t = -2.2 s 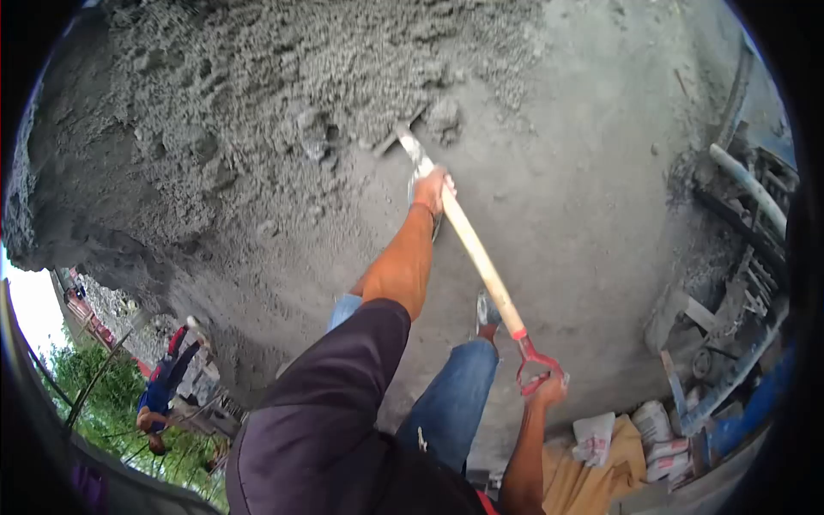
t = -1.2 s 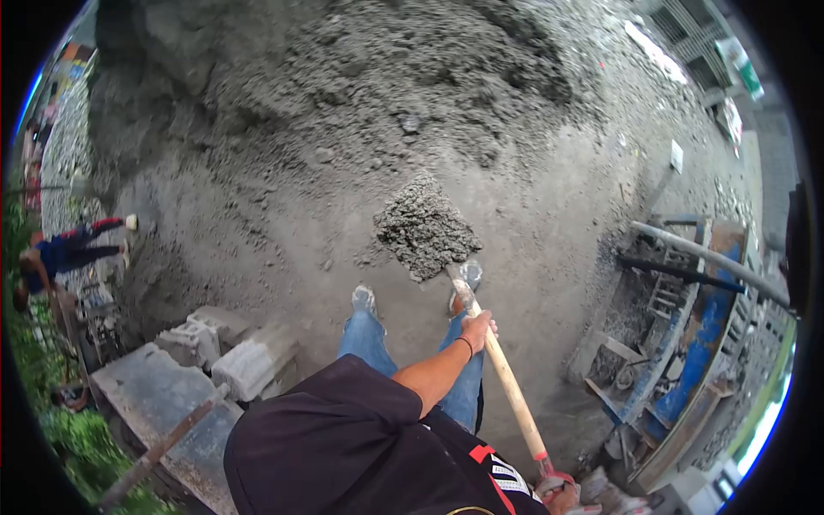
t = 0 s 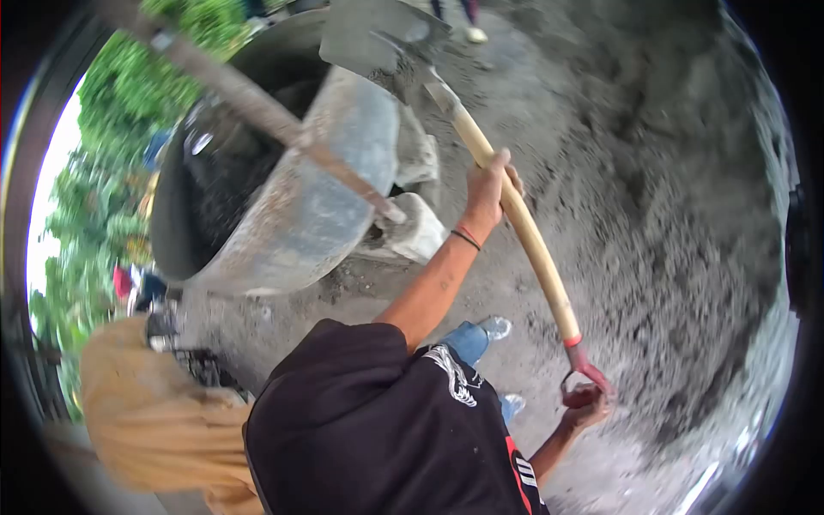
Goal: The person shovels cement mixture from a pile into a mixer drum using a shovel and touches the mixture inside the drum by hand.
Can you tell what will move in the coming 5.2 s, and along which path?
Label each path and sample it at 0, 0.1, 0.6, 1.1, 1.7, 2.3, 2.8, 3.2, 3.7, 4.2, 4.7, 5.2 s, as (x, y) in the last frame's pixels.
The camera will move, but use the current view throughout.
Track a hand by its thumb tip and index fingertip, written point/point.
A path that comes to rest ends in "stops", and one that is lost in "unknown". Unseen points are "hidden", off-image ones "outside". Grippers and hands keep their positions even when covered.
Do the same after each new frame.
shovel with wooden shaft and red D-grip: (510, 200) (551, 256) (507, 451) (599, 391) (631, 375) (612, 359) (589, 408) (548, 443) (536, 270) (369, 161) (593, 270) (682, 277)
left hand: (502, 156)/(499, 163) (559, 224)/(554, 228) (507, 449)/(499, 449) (582, 401)/(577, 398) (621, 393)/(614, 394) (618, 343)/(615, 344) (603, 394)/(598, 396) (566, 428)/(561, 429) (544, 222)/(540, 233) (335, 102)/(341, 114) (601, 246)/(596, 252) (669, 304)/(666, 307)
right hand: (599, 390)/(597, 387) (573, 427)/(572, 424) outside (557, 450)/(554, 450) (604, 438)/(602, 440) (574, 439)/(573, 438) (516, 510)/(515, 508) outside (560, 451)/(552, 449) (588, 338)/(597, 340) (587, 445)/(583, 441) (686, 357)/(682, 355)

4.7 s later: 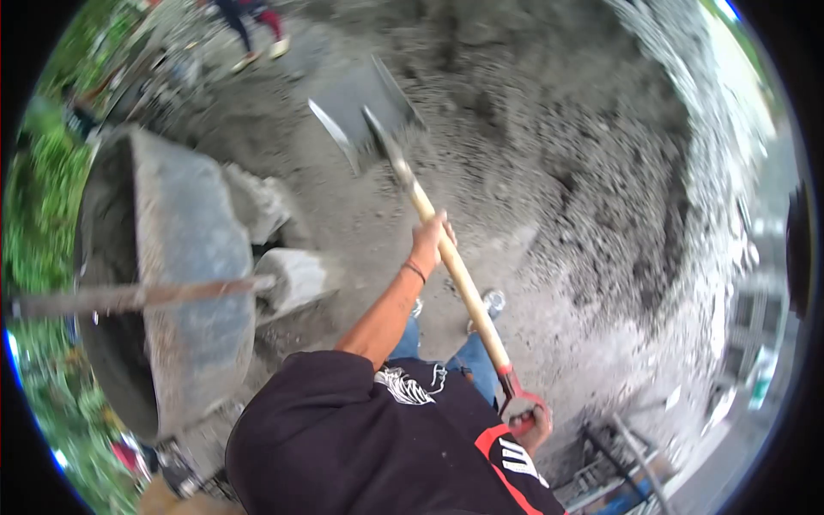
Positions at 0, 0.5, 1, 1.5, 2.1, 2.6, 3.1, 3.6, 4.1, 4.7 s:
shovel with wooden shaft and red D-grip: (445, 247) (566, 182) (574, 125) (539, 153) (537, 215) (543, 330) (406, 235) (155, 268) (507, 249) (584, 191)
left hand: (444, 215)/(443, 224) (568, 211)/(565, 216) (577, 148)/(576, 155) (538, 143)/(532, 158) (533, 196)/(531, 199) (546, 308)/(543, 312) (396, 201)/(396, 210) (127, 217)/(134, 222) (502, 223)/(500, 230) (589, 216)/(588, 220)
right hand: (540, 406)/(534, 403) (610, 264)/(604, 265) (625, 162)/(622, 163) (592, 242)/(590, 243) (583, 327)/(581, 325) (588, 463)/(581, 461) (552, 379)/(542, 374) (406, 306)/(422, 298) (596, 386)/(593, 381) (632, 241)/(628, 238)

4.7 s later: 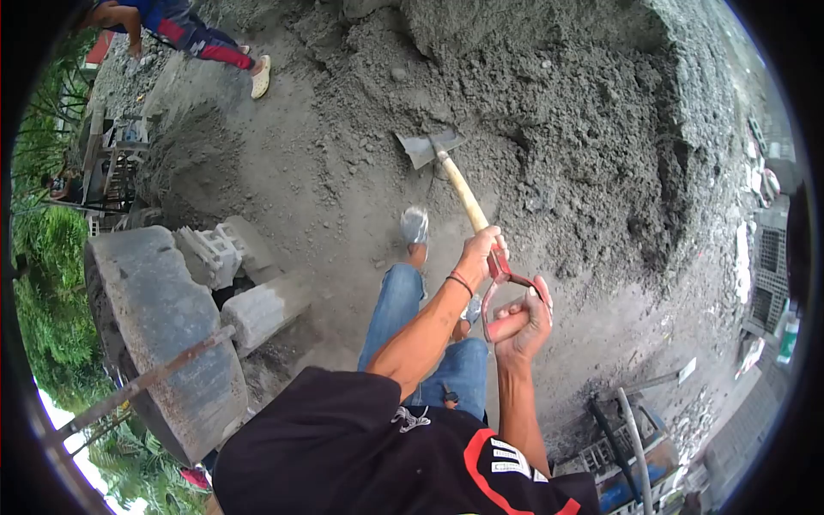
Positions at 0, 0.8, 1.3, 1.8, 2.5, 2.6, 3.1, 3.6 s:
shovel with wooden shaft and red D-grip: (470, 206) (463, 169) (465, 193) (499, 328) (266, 321) (195, 324) (138, 413) (287, 381)
left hand: (498, 227)/(496, 234) (459, 159)/(457, 177) (458, 170)/(457, 174) (504, 303)/(501, 308) (239, 294)/(243, 303) (166, 301)/(172, 307) (118, 387)/(122, 387) (143, 449)/(145, 442)
right hand: (535, 292)/(538, 277) (535, 260)/(536, 260) (535, 293)/(535, 294) (553, 470)/(549, 467) (446, 423)/(444, 423) (386, 404)/(380, 401) (235, 469)/(239, 468) (358, 478)/(366, 480)

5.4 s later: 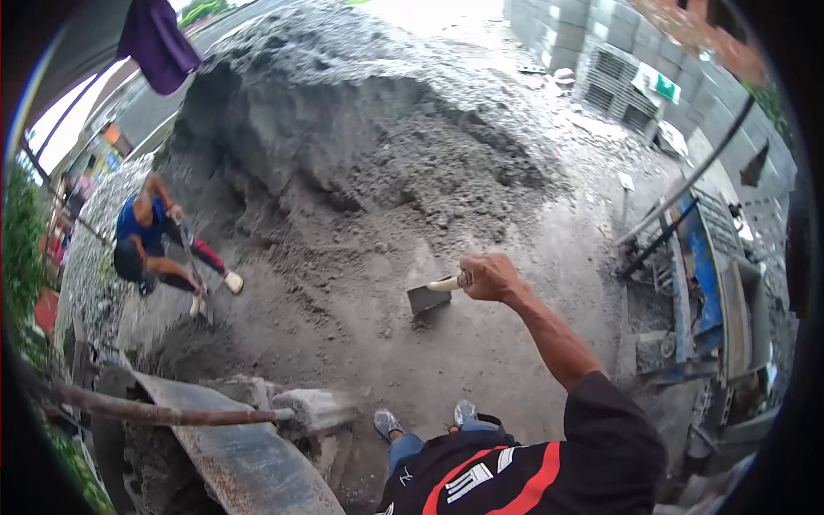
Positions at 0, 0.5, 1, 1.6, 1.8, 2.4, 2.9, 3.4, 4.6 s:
shovel with wooden shaft and red D-grip: (444, 285) (528, 288) (519, 243) (504, 213) (489, 199) (487, 190) (495, 171) (447, 148) (437, 153)
left hand: (238, 512)/(236, 513) (338, 398)/(343, 405) (688, 179)/(677, 166) (467, 244)/(459, 250) (478, 244)/(487, 257) (470, 252)/(474, 263) (403, 283)/(402, 286) (368, 261)/(370, 266) (359, 230)/(360, 233)
right hand: (466, 275)/(476, 273) (559, 326)/(564, 323) (552, 280)/(559, 276) (537, 233)/(546, 236) (510, 220)/(520, 220) (516, 202)/(526, 203) (525, 162)/(532, 166) (479, 122)/(485, 128) (470, 118)/(477, 124)

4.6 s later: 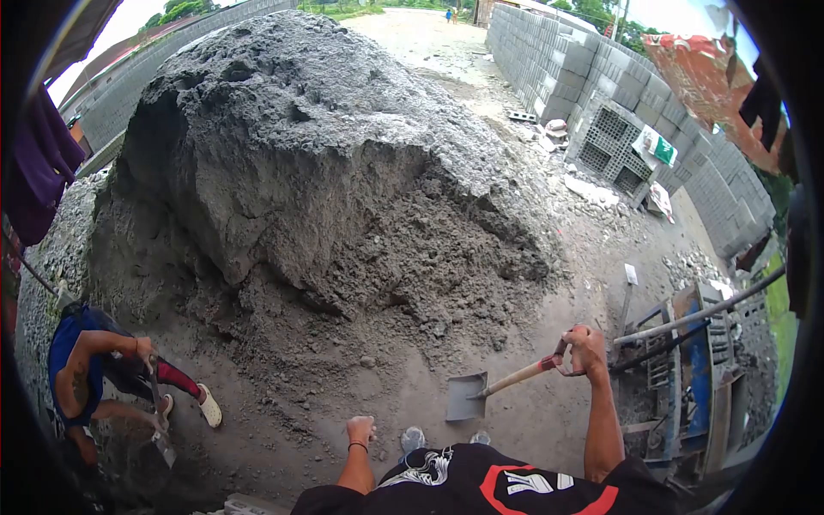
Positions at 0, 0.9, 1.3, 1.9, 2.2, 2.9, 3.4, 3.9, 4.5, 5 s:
shovel with wooden shaft and red D-grip: (512, 379) (510, 381) (508, 383) (508, 384) (509, 384) (506, 384) (503, 385) (504, 386) (499, 389) (497, 388)
left hand: (372, 418)/(372, 421) (372, 430)/(373, 432) (372, 432)/(374, 435) (371, 432)/(373, 435) (369, 431)/(371, 434) (370, 432)/(371, 436) (365, 428)/(362, 428) (368, 431)/(369, 432) (369, 436)/(372, 437) (372, 435)/(376, 438)
right hand: (569, 335)/(573, 339) (564, 336)/(566, 340) (563, 336)/(564, 342) (563, 337)/(563, 343) (565, 336)/(566, 342) (562, 334)/(563, 340) (560, 336)/(562, 343) (559, 340)/(558, 348) stops

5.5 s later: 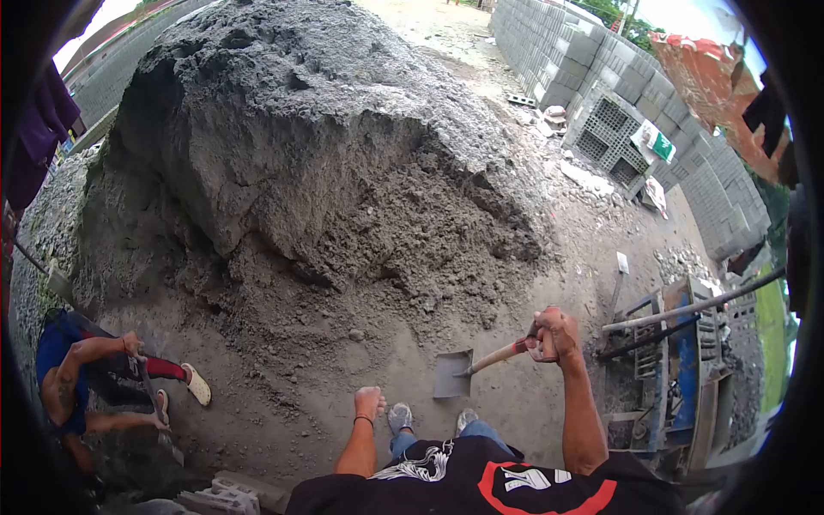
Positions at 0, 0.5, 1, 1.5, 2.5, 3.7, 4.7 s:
shovel with wooden shaft and red D-grip: (493, 358) (521, 371) (526, 373) (538, 355) (415, 284) (459, 342) (388, 508)
left hand: (377, 389)/(380, 392) (473, 367)/(482, 376) (496, 365)/(507, 364) (516, 343)/(511, 351) (429, 289)/(433, 294) (442, 328)/(444, 332) (338, 513)/(347, 513)
right hand: (542, 315)/(542, 325) (510, 355)/(513, 352) (560, 383)/(558, 376) (638, 378)/(632, 373) (474, 294)/(471, 292) (576, 361)/(575, 362) (555, 424)/(555, 426)

